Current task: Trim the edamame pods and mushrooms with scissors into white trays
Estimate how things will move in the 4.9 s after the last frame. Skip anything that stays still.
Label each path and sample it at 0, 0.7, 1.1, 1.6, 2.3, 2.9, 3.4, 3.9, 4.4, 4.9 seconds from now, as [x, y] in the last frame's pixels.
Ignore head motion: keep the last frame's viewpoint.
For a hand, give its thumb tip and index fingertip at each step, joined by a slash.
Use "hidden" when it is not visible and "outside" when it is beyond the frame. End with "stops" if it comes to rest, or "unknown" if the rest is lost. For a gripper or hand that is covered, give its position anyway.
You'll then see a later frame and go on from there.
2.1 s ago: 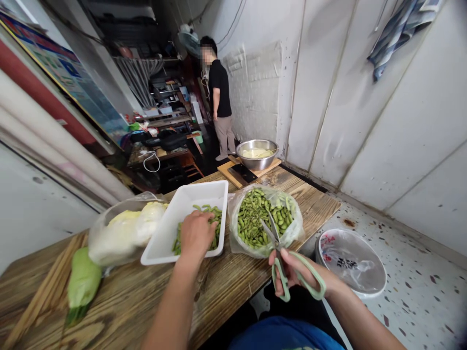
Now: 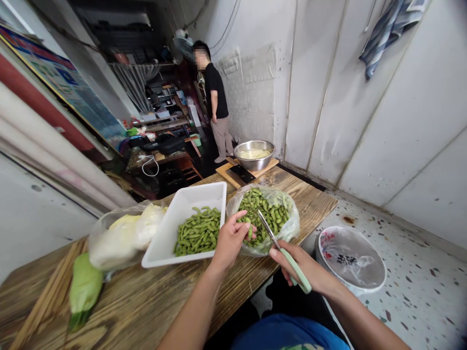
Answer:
green edamame pod: [248, 226] [255, 231] [254, 229] [255, 232] hidden hidden hidden hidden hidden hidden
left hand: [254, 222]/[249, 216] [258, 229]/[256, 235] [257, 228]/[256, 232] [254, 229]/[255, 232] [237, 220]/[241, 226] [240, 222]/[243, 227] [257, 226]/[256, 224] [263, 229]/[258, 230] [256, 222]/[249, 223] [259, 227]/[251, 229]

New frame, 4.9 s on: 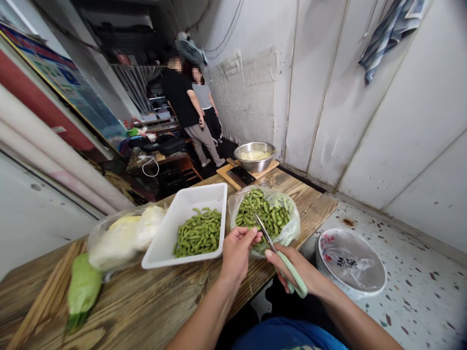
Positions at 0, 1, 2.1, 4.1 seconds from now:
green edamame pod: hidden [252, 216] [253, 227] hidden
left hand: [260, 228]/[252, 231] [251, 216]/[254, 215] [256, 222]/[252, 224] unknown
right hand: [262, 251]/[271, 265] [273, 246]/[270, 262] [266, 248]/[268, 264] [274, 246]/[271, 259]

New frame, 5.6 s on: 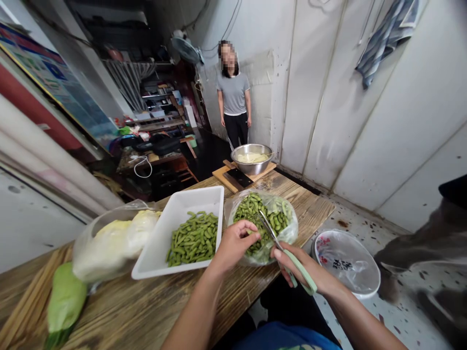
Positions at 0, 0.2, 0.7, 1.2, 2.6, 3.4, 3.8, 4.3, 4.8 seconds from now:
green edamame pod: hidden hidden hidden hidden hidden [244, 220] [254, 224] [255, 231] [253, 228]
left hand: [261, 234]/[256, 232] [260, 231]/[255, 228] [260, 233]/[254, 229] [261, 234]/[255, 231] [213, 224]/[211, 218] [244, 221]/[245, 223] [255, 225]/[253, 223] [259, 232]/[257, 233] [255, 226]/[249, 227]
right hand: [271, 251]/[278, 264] [271, 253]/[280, 266] [265, 260]/[278, 268] [265, 263]/[277, 269] [278, 248]/[270, 264] [271, 248]/[270, 262] [266, 250]/[275, 265] [260, 255]/[278, 264] [268, 253]/[271, 268]

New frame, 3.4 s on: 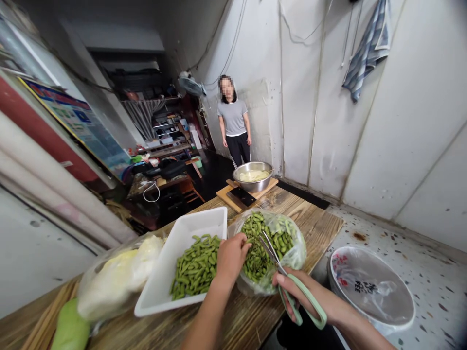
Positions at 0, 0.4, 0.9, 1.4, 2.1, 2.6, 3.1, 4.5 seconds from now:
green-handled scissors: [285, 274] [284, 277] [282, 279] [282, 280] [284, 285] [288, 280] [286, 281] [288, 284]
green edamame pod: [248, 242] [257, 247] [260, 255] [257, 252] [258, 260] hidden hidden hidden
left hand: [249, 244]/[250, 246] [259, 248]/[257, 246] [263, 256]/[262, 256] [258, 250]/[253, 251] [258, 254]/[252, 258] [239, 244]/[241, 246] unknown
right hand: [276, 275]/[278, 291] [270, 278]/[283, 293] [266, 283]/[286, 293] [272, 281]/[279, 297] [269, 293]/[287, 301] [276, 282]/[282, 296] [273, 286]/[283, 300] [272, 291]/[290, 301]

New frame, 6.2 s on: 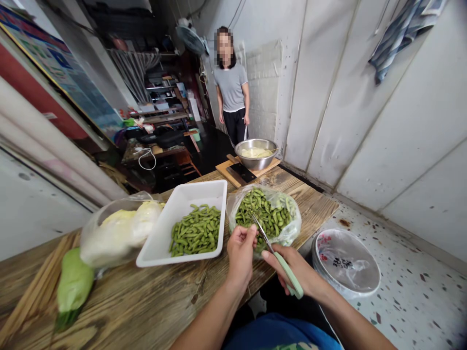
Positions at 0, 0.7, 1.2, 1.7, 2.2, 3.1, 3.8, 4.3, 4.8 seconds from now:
green edamame pod: hidden hidden [245, 222] [255, 224] [259, 226] [254, 226] hidden hidden hidden
right hand: [259, 254]/[271, 267] [274, 244]/[266, 257] [272, 248]/[272, 262] [268, 247]/[271, 262] [267, 250]/[279, 264] [270, 250]/[272, 266] [279, 244]/[267, 256] [275, 246]/[265, 258] [272, 247]/[267, 260]

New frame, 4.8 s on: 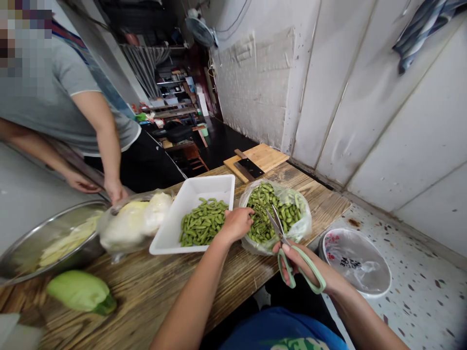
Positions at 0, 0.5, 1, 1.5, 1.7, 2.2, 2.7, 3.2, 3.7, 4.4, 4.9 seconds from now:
green edamame pod: hidden [263, 221] [265, 225] [263, 217] [266, 218] [235, 211] hidden hidden hidden hidden hidden
green edamame pod: hidden hidden hidden hidden hidden hidden hidden [260, 217] [264, 223] [269, 225] hidden
left hand: [251, 219]/[255, 216] [265, 222]/[266, 230] [268, 222]/[267, 228] [267, 215]/[259, 214] [268, 216]/[259, 218] [240, 214]/[238, 211] [257, 221]/[256, 225] [261, 219]/[262, 219] [267, 223]/[265, 223] [276, 222]/[269, 223] [232, 217]/[235, 213]
right hand: [281, 243]/[275, 256] [274, 249]/[278, 259] [272, 252]/[286, 262] [283, 246]/[282, 260] [281, 245]/[281, 258] [283, 243]/[279, 257] [284, 241]/[279, 257] [275, 250]/[286, 265] [272, 251]/[283, 261] [277, 245]/[282, 260] [285, 242]/[285, 259]

